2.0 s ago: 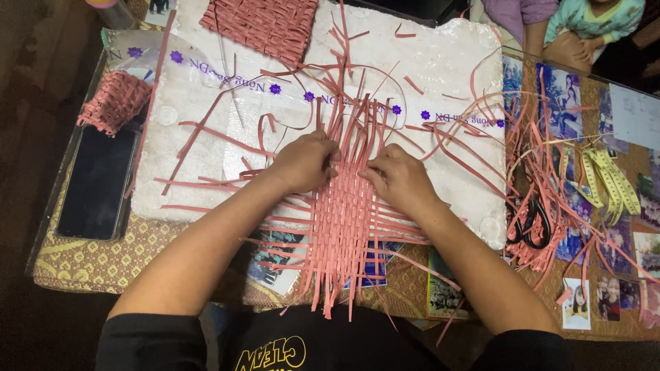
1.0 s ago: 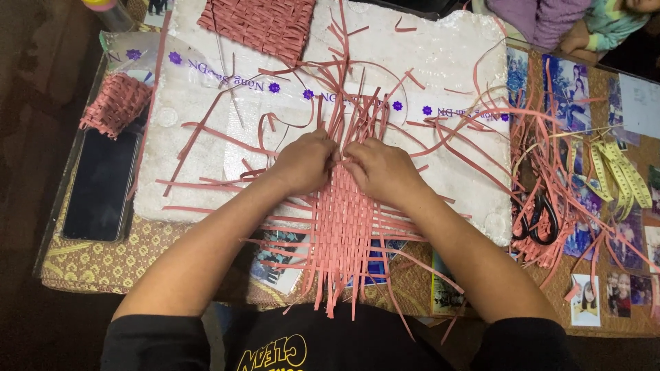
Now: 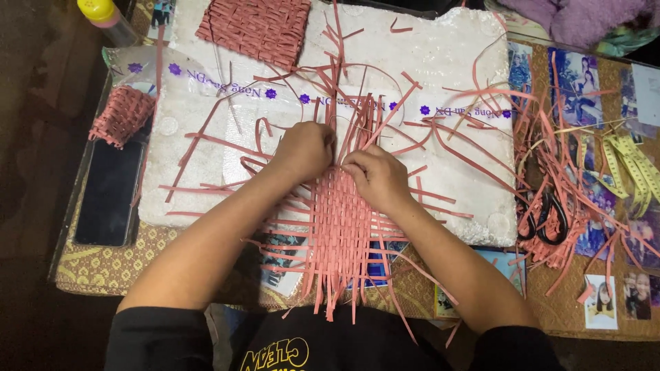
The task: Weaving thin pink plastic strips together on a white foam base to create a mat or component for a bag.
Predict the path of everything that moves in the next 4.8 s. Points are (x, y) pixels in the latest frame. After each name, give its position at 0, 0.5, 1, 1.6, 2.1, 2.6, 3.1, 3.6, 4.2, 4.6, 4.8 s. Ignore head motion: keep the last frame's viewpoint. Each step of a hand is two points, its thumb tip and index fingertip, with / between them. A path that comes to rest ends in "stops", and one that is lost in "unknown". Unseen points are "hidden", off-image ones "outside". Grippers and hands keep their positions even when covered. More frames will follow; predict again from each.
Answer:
left hand: (326, 148)/(331, 148) (338, 140)/(337, 139) (339, 151)/(338, 154) (316, 176)/(321, 175) (308, 187)/(313, 182) (311, 190)/(318, 185) (317, 152)/(319, 149) (328, 138)/(330, 133) (319, 167)/(323, 165) (315, 171)/(322, 164) (311, 173)/(319, 168)

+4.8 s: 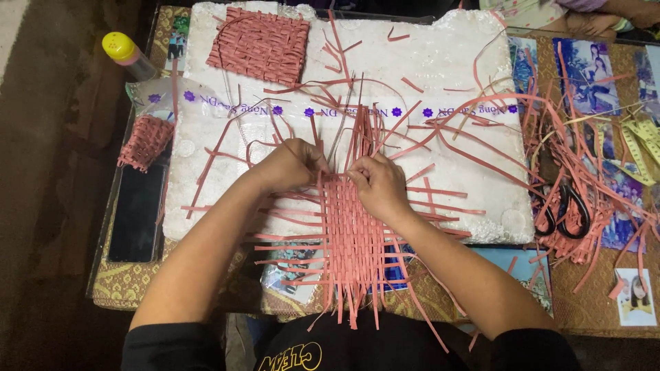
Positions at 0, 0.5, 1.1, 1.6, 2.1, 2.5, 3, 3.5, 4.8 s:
left hand: (320, 182)/(327, 176) (326, 176)/(334, 176) (315, 177)/(322, 162) (317, 166)/(313, 164) (323, 173)/(326, 168) (319, 181)/(318, 177) (316, 175)/(322, 173) (300, 180)/(308, 178) (356, 196)/(351, 174)
right hand: (350, 174)/(351, 174) (347, 175)/(348, 173) (345, 179)/(344, 168) (343, 178)/(344, 175) (344, 178)/(345, 175) (344, 178)/(345, 175) (343, 185)/(349, 155) (350, 193)/(370, 169) (365, 189)/(371, 173)

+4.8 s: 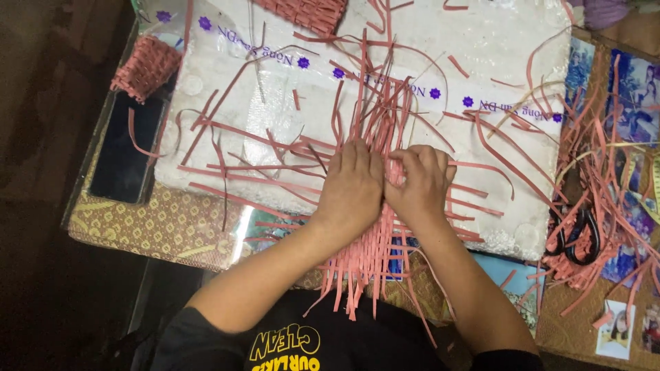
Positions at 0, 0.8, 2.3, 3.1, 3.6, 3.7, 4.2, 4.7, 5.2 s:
partly woven pink strip mat: (366, 211) (366, 206) (366, 209) (367, 205) (366, 204) (366, 204) (366, 205) (378, 204) (366, 206)
left hand: (375, 183)/(374, 157) (368, 185)/(375, 161) (372, 179)/(358, 148) (372, 172)/(361, 152) (371, 173)/(362, 152) (372, 173)/(362, 153) (373, 174)/(363, 153) (387, 182)/(381, 159) (397, 181)/(402, 163)
right hand: (381, 175)/(392, 160) (414, 155)/(417, 154) (387, 175)/(385, 161) (387, 171)/(386, 151) (387, 172)/(386, 151) (387, 173)/(386, 151) (389, 173)/(387, 151) (474, 180)/(476, 166) (502, 178)/(513, 168)

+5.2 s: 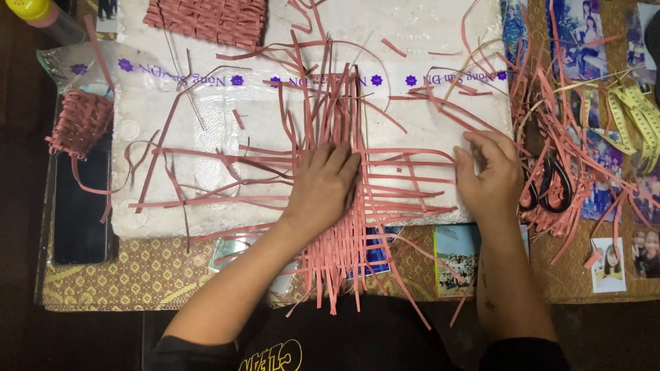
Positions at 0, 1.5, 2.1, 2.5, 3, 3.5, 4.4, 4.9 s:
left hand: (357, 177)/(357, 158) (371, 190)/(373, 169) (331, 200)/(308, 165) (328, 199)/(308, 165) (330, 199)/(313, 166) (333, 200)/(313, 171) (337, 178)/(328, 149) (334, 176)/(325, 149)
right hand: (457, 150)/(465, 138) (383, 259)/(373, 220) (315, 156)/(309, 138) (317, 152)/(314, 137) (319, 156)/(312, 152) (350, 156)/(345, 141) (378, 151)/(374, 153) (372, 153)/(372, 157)

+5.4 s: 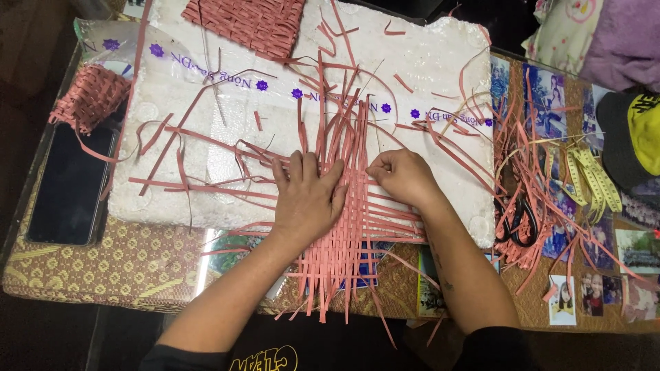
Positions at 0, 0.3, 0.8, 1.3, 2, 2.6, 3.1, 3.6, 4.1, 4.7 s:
left hand: (345, 187)/(338, 165) (345, 187)/(338, 168) (346, 186)/(338, 169) (345, 187)/(339, 169) (343, 176)/(338, 162) (346, 181)/(341, 167) (348, 180)/(341, 164) (348, 182)/(339, 166) (348, 194)/(341, 175) (365, 203)/(355, 181)
right hand: (375, 171)/(372, 174) (382, 171)/(379, 172) (374, 171)/(371, 174) (362, 174)/(352, 168) (362, 176)/(355, 168) (360, 172)/(356, 170) (363, 175)/(360, 171) (364, 172)/(360, 170) (463, 172)/(470, 153) (519, 154)/(529, 147)

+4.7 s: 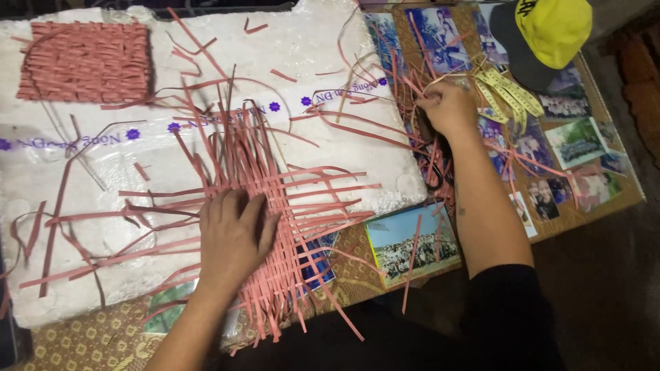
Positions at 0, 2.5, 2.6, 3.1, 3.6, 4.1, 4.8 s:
long pink plastic strip: (423, 98) hidden (507, 125) (479, 86) (417, 190) (560, 138) (486, 120)
left hand: (278, 216)/(262, 198) (292, 226)/(277, 193) (320, 225)/(300, 171) (394, 229)/(421, 210) (367, 183)/(321, 106) (406, 225)/(424, 234) (394, 229)/(416, 234)

